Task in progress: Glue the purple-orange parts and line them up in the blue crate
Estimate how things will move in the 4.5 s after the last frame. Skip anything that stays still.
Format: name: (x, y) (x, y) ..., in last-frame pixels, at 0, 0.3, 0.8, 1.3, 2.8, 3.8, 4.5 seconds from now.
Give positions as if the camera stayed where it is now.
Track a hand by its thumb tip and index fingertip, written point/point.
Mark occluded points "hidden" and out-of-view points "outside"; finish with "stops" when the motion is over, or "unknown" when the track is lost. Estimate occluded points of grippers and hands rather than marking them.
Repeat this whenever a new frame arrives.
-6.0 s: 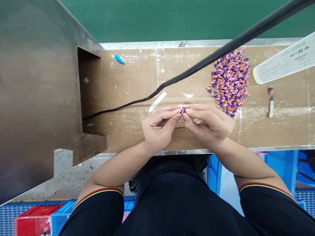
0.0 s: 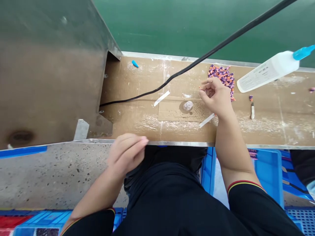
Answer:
small pink disc: (146, 140) (184, 101) (176, 100) (175, 98) (176, 98) (179, 98) (181, 99)
purple-orange part: hidden (194, 99) (189, 103) (193, 98) (196, 105) (182, 100) (182, 101)
left hand: (149, 139)/(153, 140) (183, 104)/(189, 100) (178, 101)/(181, 95) (180, 98)/(179, 97) (179, 97)/(178, 98) (182, 98)/(181, 100) (181, 102)/(184, 100)
right hand: (200, 94)/(197, 87) (196, 98)/(192, 98) (193, 103)/(189, 104) (196, 97)/(193, 99) (199, 105)/(197, 108) (182, 102)/(182, 103) (183, 102)/(182, 105)

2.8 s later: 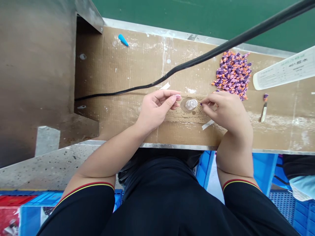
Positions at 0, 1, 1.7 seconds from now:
small pink disc: (178, 97) (183, 101) (185, 102)
purple-orange part: (201, 104) (187, 103) (187, 105)
left hand: (182, 97)/(180, 97) (187, 102)/(184, 102) (186, 106)/(189, 104)
right hand: (204, 104)/(202, 107) (187, 105)/(186, 107) (188, 105)/(187, 110)

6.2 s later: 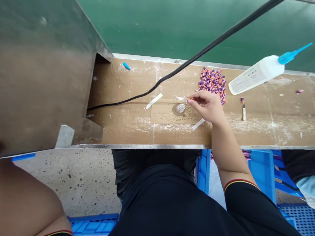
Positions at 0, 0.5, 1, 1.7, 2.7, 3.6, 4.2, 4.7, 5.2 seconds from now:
purple-orange part: (188, 100) (184, 106) (181, 107) (186, 100) (190, 99) (180, 100) (177, 106) (182, 105) (177, 101)
small pink disc: hidden hidden (126, 149) (173, 101) (174, 98) (176, 99) (173, 99) (174, 100) (171, 99)
right hand: (189, 101)/(187, 99) (186, 107)/(183, 109) (184, 107)/(180, 108) (189, 99)/(186, 100) (192, 99)/(190, 101) (181, 103)/(178, 100) (179, 106)/(177, 106) (182, 104)/(179, 103) (178, 103)/(177, 103)

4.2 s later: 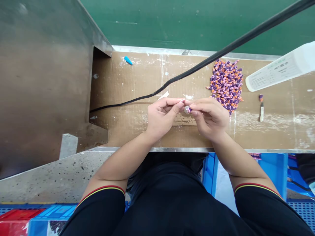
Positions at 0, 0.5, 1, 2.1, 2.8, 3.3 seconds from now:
left hand: (190, 102)/(186, 103) (189, 102)/(185, 104) (187, 103)/(184, 102) (189, 103)/(186, 102) (188, 106)/(187, 105) (186, 110)/(190, 106)

